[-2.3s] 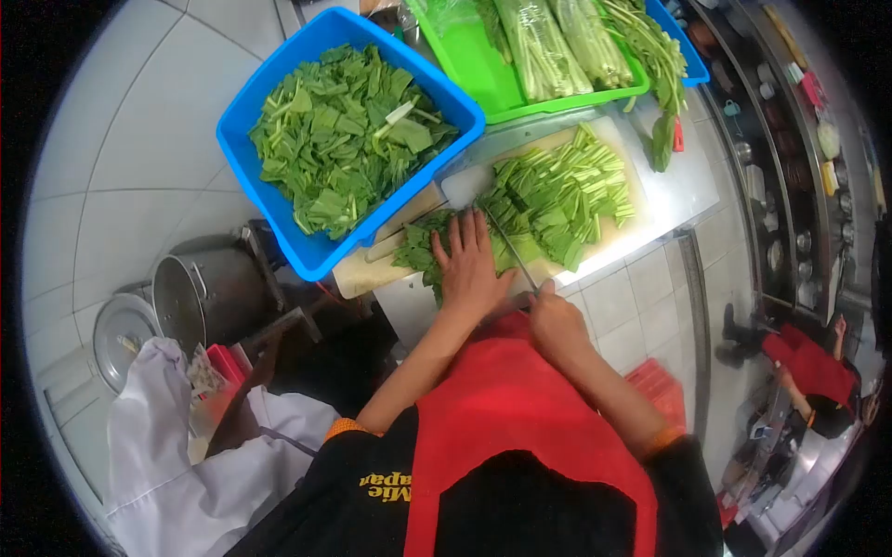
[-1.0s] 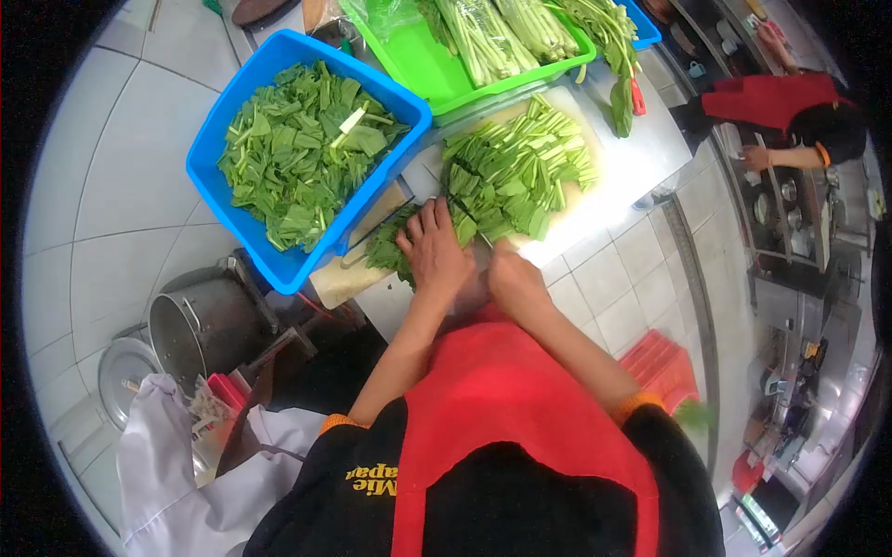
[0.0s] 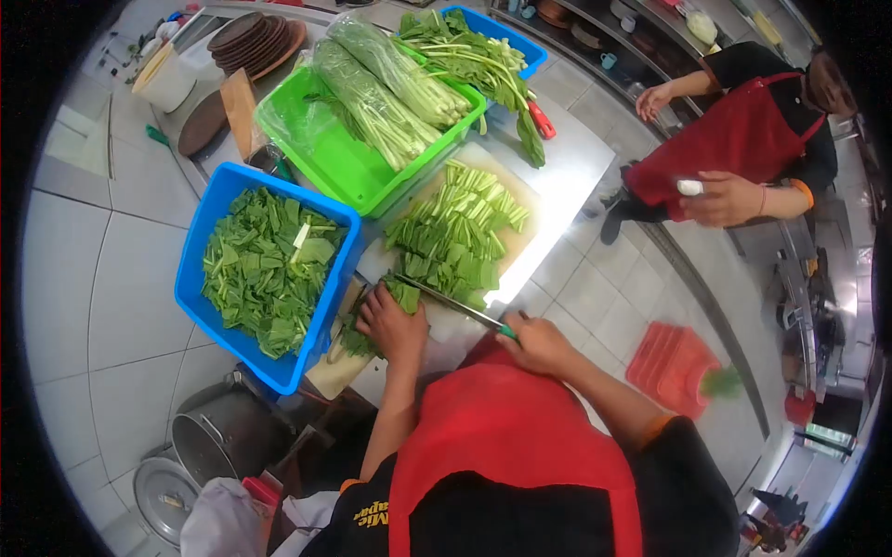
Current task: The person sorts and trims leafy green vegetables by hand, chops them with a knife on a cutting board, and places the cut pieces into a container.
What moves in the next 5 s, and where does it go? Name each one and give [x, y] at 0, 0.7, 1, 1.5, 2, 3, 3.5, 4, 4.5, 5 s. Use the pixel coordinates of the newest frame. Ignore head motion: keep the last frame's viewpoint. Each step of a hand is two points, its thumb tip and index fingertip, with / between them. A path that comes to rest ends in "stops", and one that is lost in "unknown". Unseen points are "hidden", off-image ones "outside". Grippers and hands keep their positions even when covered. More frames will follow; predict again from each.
green-handled knife: [454, 304] [542, 171] [534, 167] stops
white cutting board: [453, 248] [453, 248] [448, 251] [457, 256] [468, 267] [491, 255] [505, 248] [527, 225] [495, 242] [496, 252]
bunch of green leaves: [379, 313] [387, 312] [381, 313] [380, 318] [382, 317] [384, 294] [374, 299] [297, 380] [319, 398] [323, 378]
pile of chopped stems and leaves: [456, 230] [456, 230] [456, 231] [467, 239] [480, 255] [493, 249] [506, 240] [527, 214] [496, 234] [499, 239]
left hand: [417, 300]/[381, 280] [416, 301]/[382, 278] [420, 302]/[382, 277] [415, 309]/[386, 275] [417, 316]/[392, 276] [411, 299]/[381, 257] [392, 287]/[347, 261] [298, 353]/[267, 350] [320, 376]/[295, 376] [327, 356]/[297, 354]
right hand: [502, 332]/[512, 322] [515, 249]/[486, 240] [486, 242]/[460, 244] [420, 293]/[410, 291] [426, 296]/[422, 298] [580, 230]/[567, 230] [593, 236]/[580, 236] [625, 220]/[612, 219] [588, 223]/[576, 223] [592, 223]/[579, 224]

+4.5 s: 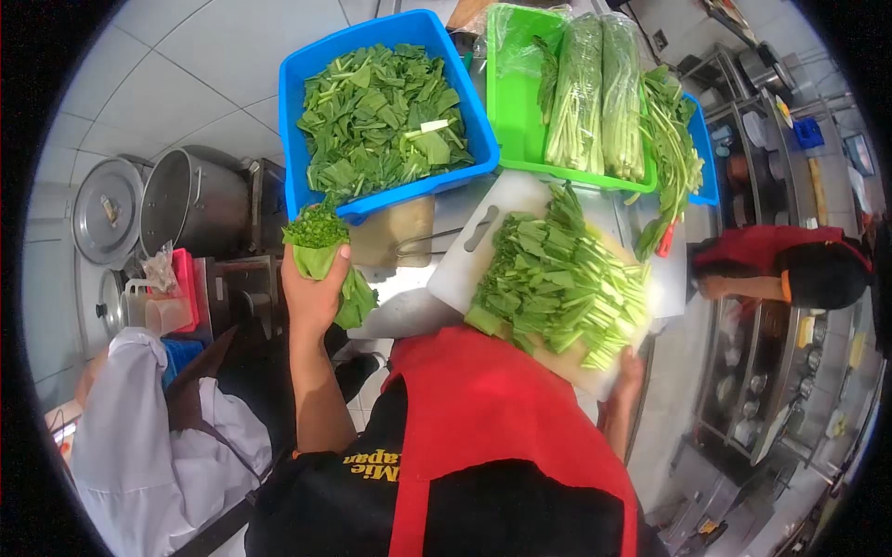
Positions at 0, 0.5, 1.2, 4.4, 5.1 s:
white cutting board: [548, 280] [547, 286] [562, 229] hidden [337, 328]
bunch of green leaves: [325, 258] [348, 248] [327, 271] hidden hidden
pile of chopped stems and leaves: [560, 278] [561, 284] [583, 221] [392, 113] [392, 113]
left hand: [346, 242]/[323, 221] [371, 235]/[346, 208] [346, 251]/[324, 228] unknown
right hand: [629, 342]/[619, 332] [630, 345]/[620, 335] [658, 305]/[644, 290] [432, 254]/[427, 235] [482, 280]/[459, 267]

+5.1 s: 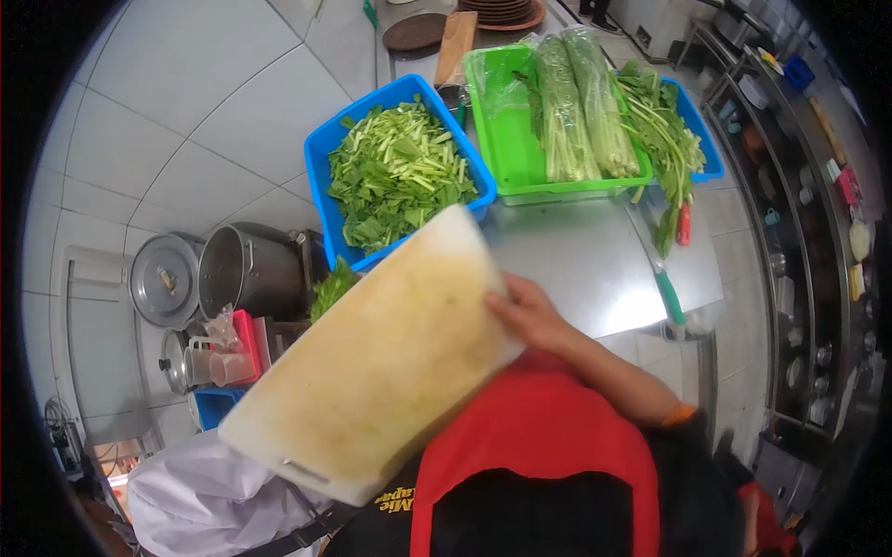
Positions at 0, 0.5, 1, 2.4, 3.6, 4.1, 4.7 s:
green-handled knife: [654, 259] [654, 259] [654, 259] [614, 272] [590, 275] [596, 290] [611, 341]
white cutting board: [379, 356] [604, 299] [560, 286] [551, 280] stops
bunch of green leaves: hidden [402, 306] [538, 282] [588, 266] [580, 268] [587, 266] [590, 264]
right hand: [489, 291]/[472, 286] [697, 307]/[689, 299] [634, 283]/[642, 271] [633, 315]/[635, 305] [603, 318]/[610, 317] [609, 327]/[615, 318] [621, 390]/[632, 390]

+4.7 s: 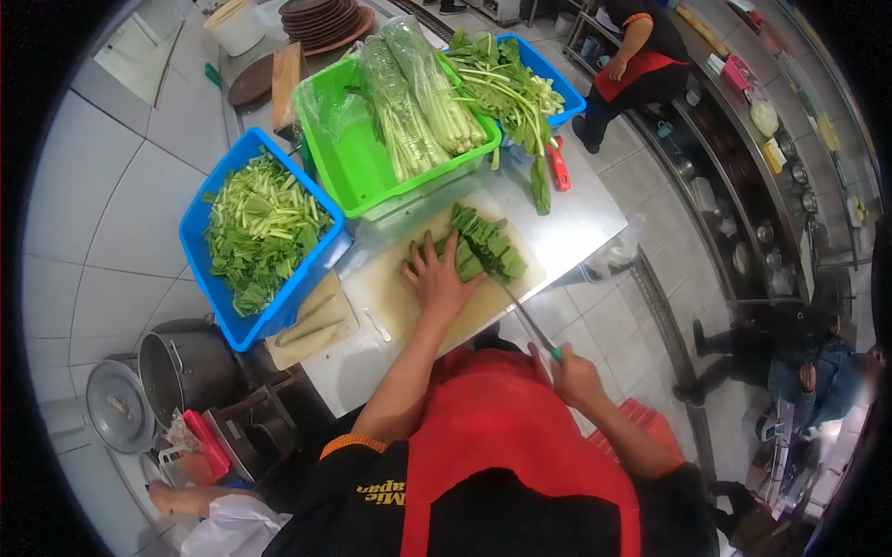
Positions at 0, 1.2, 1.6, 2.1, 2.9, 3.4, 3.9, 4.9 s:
green-handled knife: [523, 311] [457, 261] [493, 313] [516, 327] [458, 297] [456, 301] [434, 277] [501, 306]
left hand: [475, 275]/[446, 228] [459, 272]/[432, 239] [454, 274]/[432, 241] [446, 272]/[426, 239] [446, 305]/[406, 254] [443, 297]/[414, 258] [435, 284]/[414, 257] [419, 274]/[407, 261]
right hand: [551, 355]/[562, 350] [488, 302]/[493, 295] [510, 342]/[521, 340] [525, 362]/[531, 350] [482, 335]/[495, 329] [479, 337]/[493, 334] [461, 315]/[465, 301] [537, 341]/[544, 330]

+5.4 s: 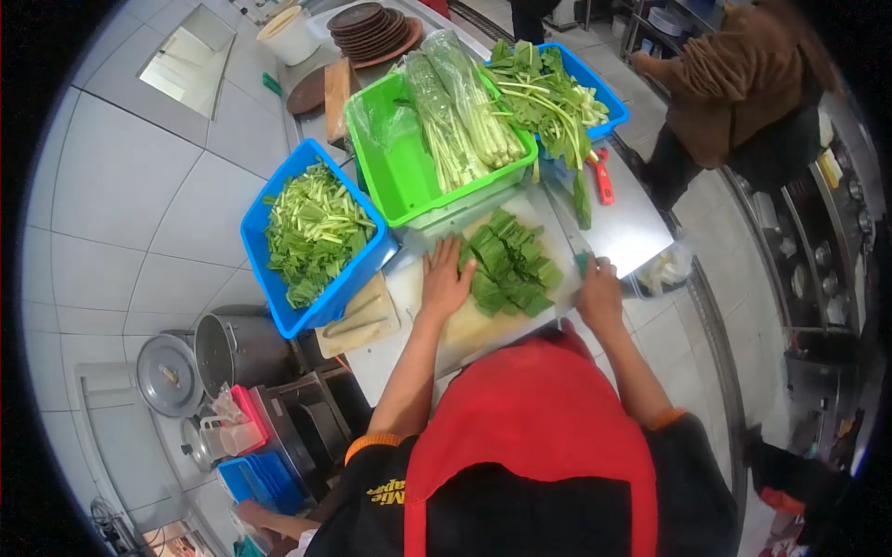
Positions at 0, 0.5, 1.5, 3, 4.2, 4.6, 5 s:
bunch of green leaves: [509, 263] [506, 264] [292, 229] [318, 227] stops
long leafy stalk: [580, 192] [580, 192] [580, 192] [580, 192] [580, 192] [578, 175] [581, 121]
left hand: [471, 260]/[453, 234] [514, 305]/[474, 243] [302, 255]/[255, 228] [313, 272]/[313, 257] [321, 221]/[305, 206] [293, 254]/[273, 251] [339, 262]/[330, 251]
right hand: [590, 284]/[593, 250] [539, 283]/[479, 234] [317, 218]/[280, 185] [523, 251]/[513, 237] [460, 249]/[450, 235] [588, 175]/[586, 149] [592, 101]/[583, 78]

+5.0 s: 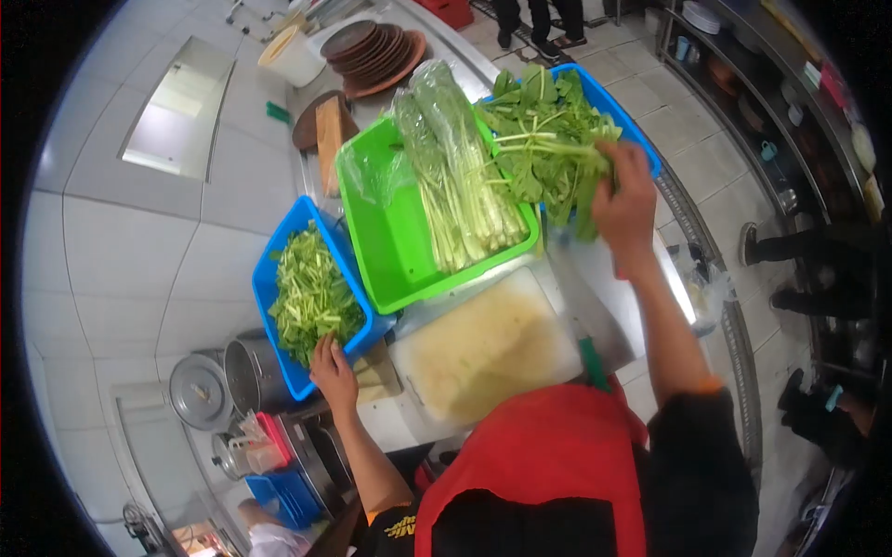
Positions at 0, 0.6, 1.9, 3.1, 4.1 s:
long leafy stalk: [596, 188] [561, 150] hidden hidden hidden
single green leaf with stem: [409, 174] [409, 174] [376, 175] [569, 333] [560, 328]
left hand: [335, 342]/[328, 328] [333, 343]/[325, 330] [387, 186]/[373, 179] [553, 308]/[565, 271] [548, 350]/[553, 322]
right hand: [607, 174]/[596, 143] [555, 149]/[545, 135] [737, 154]/[769, 128] [565, 347]/[558, 323] [594, 325]/[565, 341]

